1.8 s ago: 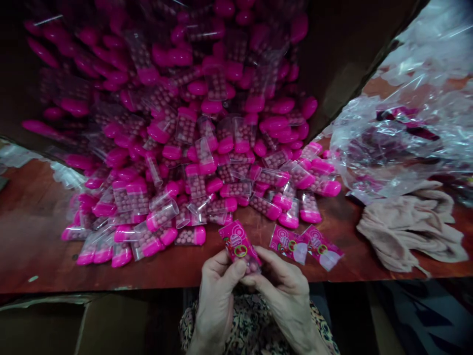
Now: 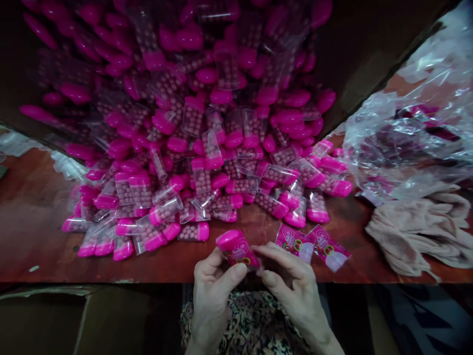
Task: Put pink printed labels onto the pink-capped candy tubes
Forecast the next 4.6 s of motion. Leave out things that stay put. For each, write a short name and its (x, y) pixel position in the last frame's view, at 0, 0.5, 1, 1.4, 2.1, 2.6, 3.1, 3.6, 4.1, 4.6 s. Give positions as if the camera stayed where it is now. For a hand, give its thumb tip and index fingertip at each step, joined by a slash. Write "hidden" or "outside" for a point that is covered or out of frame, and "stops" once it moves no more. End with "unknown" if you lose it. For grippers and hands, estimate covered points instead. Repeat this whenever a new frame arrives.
pink printed label: (295, 243) (295, 243) (293, 239) (271, 253) (254, 268) (231, 255) (205, 250) (206, 246) (210, 241) (217, 246)
pink-capped candy tube: (228, 202) (228, 202) (228, 202) (228, 202) (228, 202) (228, 202) (228, 203) (246, 223) (245, 239) (239, 233)
right hand: (256, 268)/(250, 253) (309, 247)/(307, 234) (306, 244)/(300, 235) (288, 264)/(286, 247) (267, 268)/(263, 271) (246, 252)/(240, 253) (240, 210)/(230, 198) (249, 226)/(247, 215) (250, 242)/(250, 218) (250, 248)/(251, 221)

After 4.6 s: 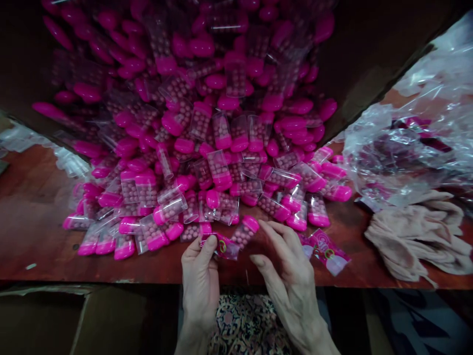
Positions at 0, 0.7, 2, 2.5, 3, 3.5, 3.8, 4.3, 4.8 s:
pink printed label: (222, 246) (218, 240) (218, 239) (224, 238) (222, 237) (230, 240) (234, 239) (239, 239) (230, 231)
pink-capped candy tube: (244, 234) (247, 230) (247, 259) (249, 260) (249, 265) (253, 264) (252, 263) (254, 261) (243, 255)
left hand: (216, 233)/(216, 235) (210, 233)/(208, 236) (218, 233)/(215, 233) (227, 236)/(214, 226) (241, 244)/(230, 237) (250, 250)/(243, 247) (251, 250)/(248, 253) (253, 251)/(249, 249) (242, 240)/(242, 247)
right hand: (255, 248)/(255, 222) (242, 234)/(248, 217) (244, 262)/(242, 232) (242, 266)/(244, 239) (244, 268)/(240, 243) (245, 273)/(247, 234) (246, 272)/(253, 228) (247, 268)/(259, 224) (243, 276)/(253, 262)

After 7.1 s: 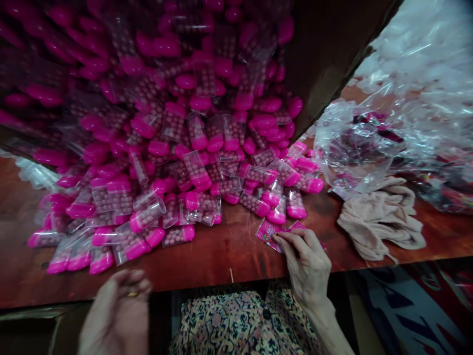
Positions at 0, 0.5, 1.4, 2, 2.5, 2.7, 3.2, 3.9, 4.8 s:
pink printed label: (270, 235) (270, 236) (263, 245) (248, 252) (237, 252) (230, 250) (203, 244) (191, 235) (203, 231)
pink-capped candy tube: (225, 186) (225, 186) (225, 186) (225, 186) (225, 186) (225, 186) (227, 188) (235, 234) (238, 242)
left hand: (112, 283)/(119, 278) (235, 259)/(240, 263) (268, 241)/(269, 235) (250, 240)/(246, 243) (225, 233)/(234, 245) (220, 236)/(227, 248) (196, 236)/(196, 239) (184, 229)/(184, 230) (196, 227)/(195, 228)
right hand: (279, 235)/(277, 230) (282, 233)/(284, 238) (273, 242)/(268, 239) (258, 247)/(251, 253) (244, 246)/(241, 244) (244, 243)/(238, 252) (233, 200)/(227, 183) (243, 243)/(239, 228) (250, 251)/(242, 240)

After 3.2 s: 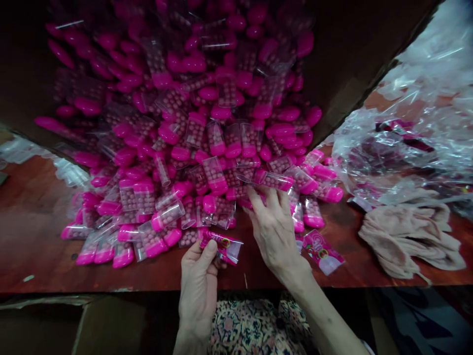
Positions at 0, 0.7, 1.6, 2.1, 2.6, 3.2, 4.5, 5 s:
pink printed label: (222, 247) (212, 238) (222, 235) (224, 237) (226, 234) (228, 235) (251, 250) hidden
pink-capped candy tube: (243, 193) (252, 239) (255, 248) (250, 255) (248, 253) (244, 255) (254, 258) hidden
left hand: (215, 238)/(214, 241) (203, 231)/(203, 232) (214, 230)/(214, 231) (221, 231)/(220, 232) (237, 236)/(229, 233) (231, 235)/(241, 237) (258, 258)/(262, 256) unknown
right hand: (251, 205)/(245, 189) (261, 248)/(258, 233) (268, 258)/(262, 245) (262, 262)/(255, 250) (259, 261)/(253, 252) (251, 264)/(249, 251) (254, 269)/(260, 257) (316, 253)/(326, 229)

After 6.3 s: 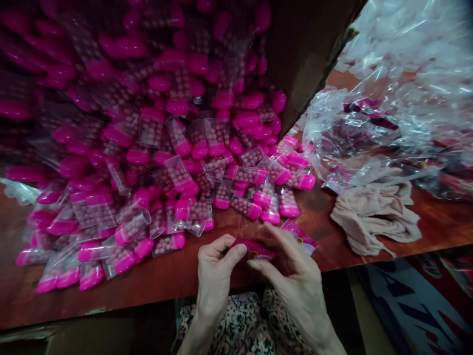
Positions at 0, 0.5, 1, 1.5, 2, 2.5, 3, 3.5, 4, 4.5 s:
pink printed label: (251, 250) (233, 271) (213, 264) (168, 264) (164, 255) (173, 248) (178, 241) (181, 243) (182, 246) (187, 241)
pink-capped candy tube: (193, 210) (193, 210) (193, 210) (191, 208) (193, 252) (207, 257) (207, 261) (211, 261) (212, 263) (211, 258)
left hand: (247, 244)/(248, 251) (225, 247)/(230, 268) (206, 251)/(206, 258) (151, 251)/(156, 251) (146, 246)/(153, 243) (170, 242)/(165, 237) (177, 239)/(178, 238) (194, 245)/(185, 227) (200, 253)/(200, 247) (195, 248)/(199, 240)
right hand: (255, 253)/(258, 235) (238, 259)/(235, 277) (221, 254)/(218, 273) (193, 215)/(186, 199) (195, 260)/(191, 242) (207, 264)/(204, 248) stops

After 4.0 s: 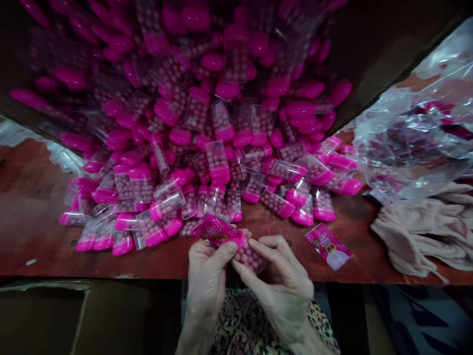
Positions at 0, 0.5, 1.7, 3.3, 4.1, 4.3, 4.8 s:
pink printed label: (216, 231) (219, 227) (220, 227) (247, 222) (227, 230) (220, 234) (222, 235)
pink-capped candy tube: (247, 252) (244, 247) (245, 246) (262, 251) (252, 257) (244, 257) (243, 255)
left hand: (239, 240)/(236, 234) (231, 235)/(233, 228) (236, 237)/(238, 228) (253, 252)/(260, 234) (240, 256)/(248, 247) (220, 243)/(231, 233) (204, 224)/(197, 212)
right hand: (242, 257)/(246, 241) (239, 254)/(242, 239) (237, 256)/(243, 236) (266, 267)/(257, 240) (247, 270)/(251, 245) (240, 265)/(240, 242) (244, 267)/(242, 236)

